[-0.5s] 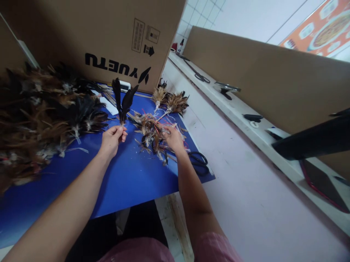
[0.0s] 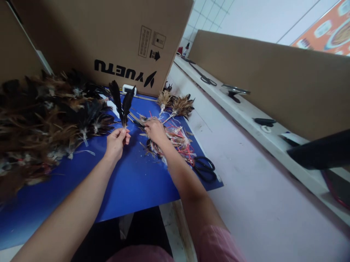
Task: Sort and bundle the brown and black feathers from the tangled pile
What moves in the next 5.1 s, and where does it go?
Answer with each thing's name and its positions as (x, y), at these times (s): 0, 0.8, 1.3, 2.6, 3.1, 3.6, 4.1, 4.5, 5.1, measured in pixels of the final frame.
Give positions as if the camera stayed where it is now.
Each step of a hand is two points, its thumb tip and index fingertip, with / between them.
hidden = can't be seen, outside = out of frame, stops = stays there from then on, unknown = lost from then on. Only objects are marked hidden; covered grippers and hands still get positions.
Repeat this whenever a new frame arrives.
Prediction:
bunch of long black feathers: (123, 104) (127, 105) (130, 107) (108, 106) (97, 109) (98, 107) (104, 105) (107, 105) (125, 105)
small black feather: hidden (151, 119) (154, 123) hidden hidden (117, 68) (139, 107) (152, 124) (152, 124)
long black feather with pale quill: hidden hidden hidden hidden hidden (118, 75) (143, 114) (141, 140) (141, 140)
left hand: (128, 128)/(128, 131) (130, 129)/(130, 132) (132, 131)/(132, 134) (120, 127)/(122, 131) (117, 125)/(118, 131) (116, 125)/(119, 129) (119, 125)/(120, 129) (120, 125)/(121, 129) (131, 128)/(131, 133)
right hand: (147, 127)/(145, 126) (145, 126)/(149, 127) (146, 128)/(149, 127) (111, 97)/(108, 93) (104, 88)/(101, 88) (114, 72)/(114, 73) (138, 112)/(137, 111) (153, 133)/(151, 132) (154, 149)/(153, 150)

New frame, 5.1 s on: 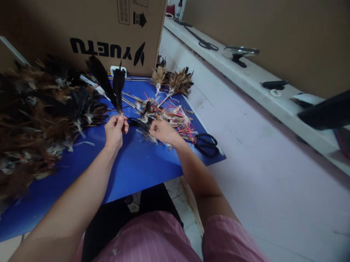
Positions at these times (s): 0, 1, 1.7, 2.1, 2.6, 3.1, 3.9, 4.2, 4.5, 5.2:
bunch of long black feathers: (112, 89) (123, 90) (129, 93) (135, 95) (144, 100) (147, 103) (139, 98) (140, 98) (146, 101) (153, 106)
small black feather: (147, 108) (147, 109) (151, 111) (151, 112) (157, 115) (150, 114) (147, 111) (150, 109) (157, 110) hidden
left hand: (124, 114)/(125, 120) (132, 118)/(132, 123) (135, 121)/(135, 124) (139, 124)/(137, 128) (142, 128)/(140, 132) (142, 128)/(140, 132) (140, 126)/(140, 131) (141, 128)/(141, 132) (143, 129)/(142, 133) (145, 132)/(142, 139)
right hand: (152, 132)/(152, 134) (148, 121)/(152, 126) (149, 117)/(152, 123) (149, 118)/(152, 123) (151, 116)/(154, 121) (146, 120)/(149, 121) (143, 125)/(143, 123) (143, 122)/(146, 126) (147, 118)/(149, 123) (143, 122)/(148, 128)

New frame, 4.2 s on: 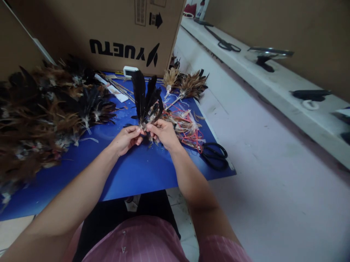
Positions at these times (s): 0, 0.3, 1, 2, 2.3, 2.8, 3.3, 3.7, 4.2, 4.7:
bunch of long black feathers: (145, 100) (151, 103) (158, 109) (155, 107) (157, 108) (161, 111) (158, 108) (158, 107) (152, 106) (154, 106)
left hand: (144, 130)/(143, 134) (146, 131)/(145, 135) (147, 134)/(144, 141) (146, 131)/(146, 135) (148, 131)/(146, 136) (149, 133)/(146, 140) (148, 135)/(148, 140) (147, 133)/(146, 139) stops

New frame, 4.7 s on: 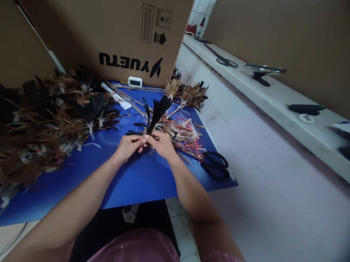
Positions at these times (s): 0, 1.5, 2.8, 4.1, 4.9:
bunch of long black feathers: (156, 114) (151, 114) (133, 101) (151, 113) (155, 114)
curved black feather: (139, 124) (139, 124) (143, 127) (175, 122) (170, 125)
left hand: (149, 141)/(147, 145) (149, 142)/(147, 145) (137, 130)/(136, 131) (145, 137)/(143, 142) (147, 139)/(144, 143)
right hand: (146, 136)/(149, 142) (146, 137)/(148, 143) (151, 136)/(153, 140) (154, 129)/(155, 127) (149, 132)/(150, 131)

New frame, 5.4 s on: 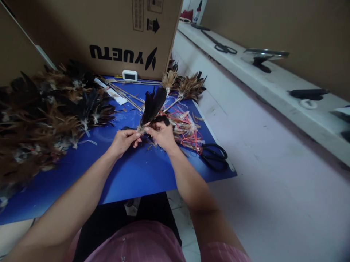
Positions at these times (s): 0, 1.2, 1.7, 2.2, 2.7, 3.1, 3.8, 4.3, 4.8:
bunch of long black feathers: (152, 108) (151, 109) (151, 108) (154, 111) (155, 111) (156, 111) (158, 110) (141, 98) (114, 86)
left hand: (143, 134)/(141, 139) (144, 134)/(143, 139) (144, 134)/(142, 140) (145, 136)/(142, 143) (144, 137)/(145, 142) (145, 137)/(144, 141) (145, 137)/(145, 140) (135, 128)/(136, 130) (122, 120)/(123, 123)
right hand: (145, 128)/(144, 127) (142, 129)/(146, 132) (140, 130)/(146, 130) (139, 132)/(144, 135) (140, 133)/(144, 138) (140, 132)/(141, 133) (141, 129)/(145, 134) (153, 121)/(152, 121) (154, 133)/(154, 133)

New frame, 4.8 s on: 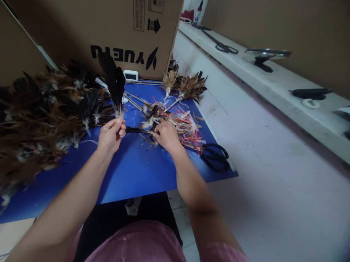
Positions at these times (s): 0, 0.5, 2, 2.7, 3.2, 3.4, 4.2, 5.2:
bunch of long black feathers: (115, 86) (119, 88) (130, 91) (132, 93) (144, 98) (150, 103) stops
left hand: (123, 119)/(124, 122) (125, 121)/(126, 123) (131, 124)/(133, 127) (132, 125)/(134, 127) (141, 129)/(140, 133) stops
right hand: (155, 133)/(155, 133) (156, 131)/(153, 134) (158, 123)/(159, 123) (177, 111)/(177, 113) (147, 128)/(149, 130) (148, 129)/(147, 130) (144, 133)/(141, 135) (145, 134)/(143, 133)

